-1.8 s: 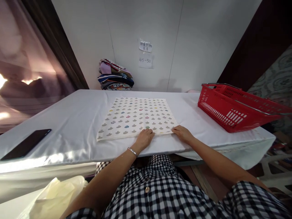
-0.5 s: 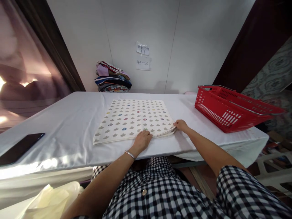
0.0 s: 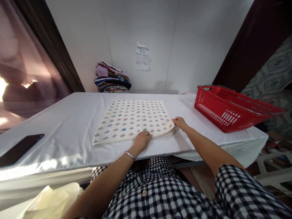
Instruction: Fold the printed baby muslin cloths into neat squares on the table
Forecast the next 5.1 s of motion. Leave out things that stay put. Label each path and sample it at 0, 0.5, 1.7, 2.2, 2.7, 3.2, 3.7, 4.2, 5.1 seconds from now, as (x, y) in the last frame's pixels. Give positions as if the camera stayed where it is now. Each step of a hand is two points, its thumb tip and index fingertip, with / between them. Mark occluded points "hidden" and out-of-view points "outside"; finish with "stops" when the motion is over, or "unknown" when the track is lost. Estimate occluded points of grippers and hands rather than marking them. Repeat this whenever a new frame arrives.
right hand: (173, 120)/(174, 123) (172, 127)/(176, 130) (170, 126)/(173, 128) (170, 125)/(175, 126) (171, 126)/(174, 126) (170, 128)/(174, 129) (172, 127)/(175, 128) (170, 127)/(174, 128) (170, 126)/(173, 128)

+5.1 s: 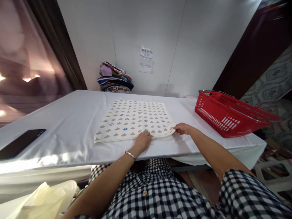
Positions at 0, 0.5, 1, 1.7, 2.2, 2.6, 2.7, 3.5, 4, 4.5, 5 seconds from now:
white mushroom-print muslin cloth: (136, 119) (135, 119) (135, 119) (139, 120) (144, 121) (144, 122) (144, 122) (145, 122) (143, 122) (143, 122) (140, 121)
left hand: (151, 139)/(152, 139) (151, 139)/(152, 139) (151, 139)/(152, 139) (152, 140)/(151, 140) (152, 138)/(152, 138) (144, 138)/(144, 139) (144, 138)/(144, 139) (108, 143)/(113, 138) (94, 147)/(97, 142) (92, 145)/(99, 141) (88, 147)/(100, 141)
right hand: (171, 128)/(173, 130) (170, 131)/(173, 130) (168, 128)/(171, 128) (174, 131)/(176, 129) (176, 132)/(175, 130) unknown

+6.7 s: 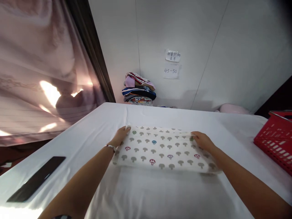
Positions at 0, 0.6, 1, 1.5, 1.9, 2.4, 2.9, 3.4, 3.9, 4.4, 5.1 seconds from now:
white mushroom-print muslin cloth: (164, 150) (162, 145) (162, 145) (163, 145) (163, 147) (161, 160) (162, 160) (163, 159) stops
left hand: (131, 129)/(131, 131) (133, 125)/(133, 128) (134, 125)/(133, 128) (130, 133)/(126, 133) (130, 141)/(125, 139) (135, 144)/(134, 137) (150, 140)/(149, 138) (147, 138)/(148, 138) (154, 147)/(152, 138) (155, 146)/(153, 138) (131, 152)/(128, 145)
right hand: (193, 137)/(190, 135) (187, 131)/(184, 130) (187, 130)/(186, 128) (201, 141)/(203, 137) (204, 141)/(204, 139) (191, 140)/(187, 136) (171, 139)/(171, 138) (172, 136)/(171, 136) (171, 146)/(171, 137) (195, 143)/(194, 136) (207, 155)/(205, 149)

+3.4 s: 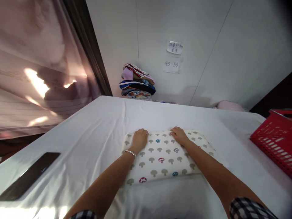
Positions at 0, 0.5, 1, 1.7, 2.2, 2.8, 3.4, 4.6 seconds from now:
white mushroom-print muslin cloth: (163, 155) (165, 156) (165, 156) (165, 156) (173, 160) (171, 164) (171, 158) (165, 156)
left hand: (147, 134)/(147, 134) (154, 143)/(152, 134) (154, 142)/(153, 134) (130, 149)/(127, 142) (123, 170)/(119, 159) (120, 171)/(119, 162) (130, 139)/(126, 137) (124, 138)/(125, 139)
right hand: (171, 133)/(170, 132) (171, 142)/(171, 133) (195, 139)/(194, 133) (206, 151)/(204, 145) (174, 183)/(169, 169) (176, 181)/(171, 170) (176, 181)/(170, 170) (158, 139)/(158, 135)

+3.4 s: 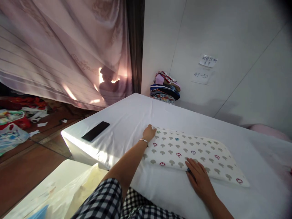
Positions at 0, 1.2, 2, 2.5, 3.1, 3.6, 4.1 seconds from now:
white mushroom-print muslin cloth: (187, 153) (181, 150) (182, 148) (182, 148) (182, 148) (182, 148) (177, 148)
left hand: (155, 129)/(151, 126) (151, 126)/(151, 127) (151, 128)/(151, 130) (151, 127)/(150, 129) (151, 127)/(151, 129) (160, 134)/(161, 129) (161, 136)/(161, 130)
right hand: (189, 174)/(185, 162) (177, 136)/(177, 133) (174, 133)/(174, 130) (167, 134)/(165, 130) (167, 129)/(168, 131) (166, 130)/(168, 130) (194, 135)/(195, 136)

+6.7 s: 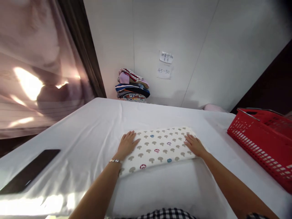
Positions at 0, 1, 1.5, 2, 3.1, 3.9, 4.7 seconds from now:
white mushroom-print muslin cloth: (158, 147) (160, 149) (167, 145) (181, 140) (180, 141) (169, 143) (162, 147)
left hand: (138, 140)/(137, 134) (129, 153)/(124, 152) (139, 138)/(140, 134) (202, 137)/(196, 134) (187, 159)/(193, 151) (163, 149)/(154, 143) (150, 150)/(146, 148)
right hand: (185, 142)/(184, 137) (159, 151)/(159, 141) (160, 150)/(157, 143) (202, 138)/(189, 135) (201, 145)/(203, 136) (191, 139)/(189, 137) (180, 158)/(186, 162)

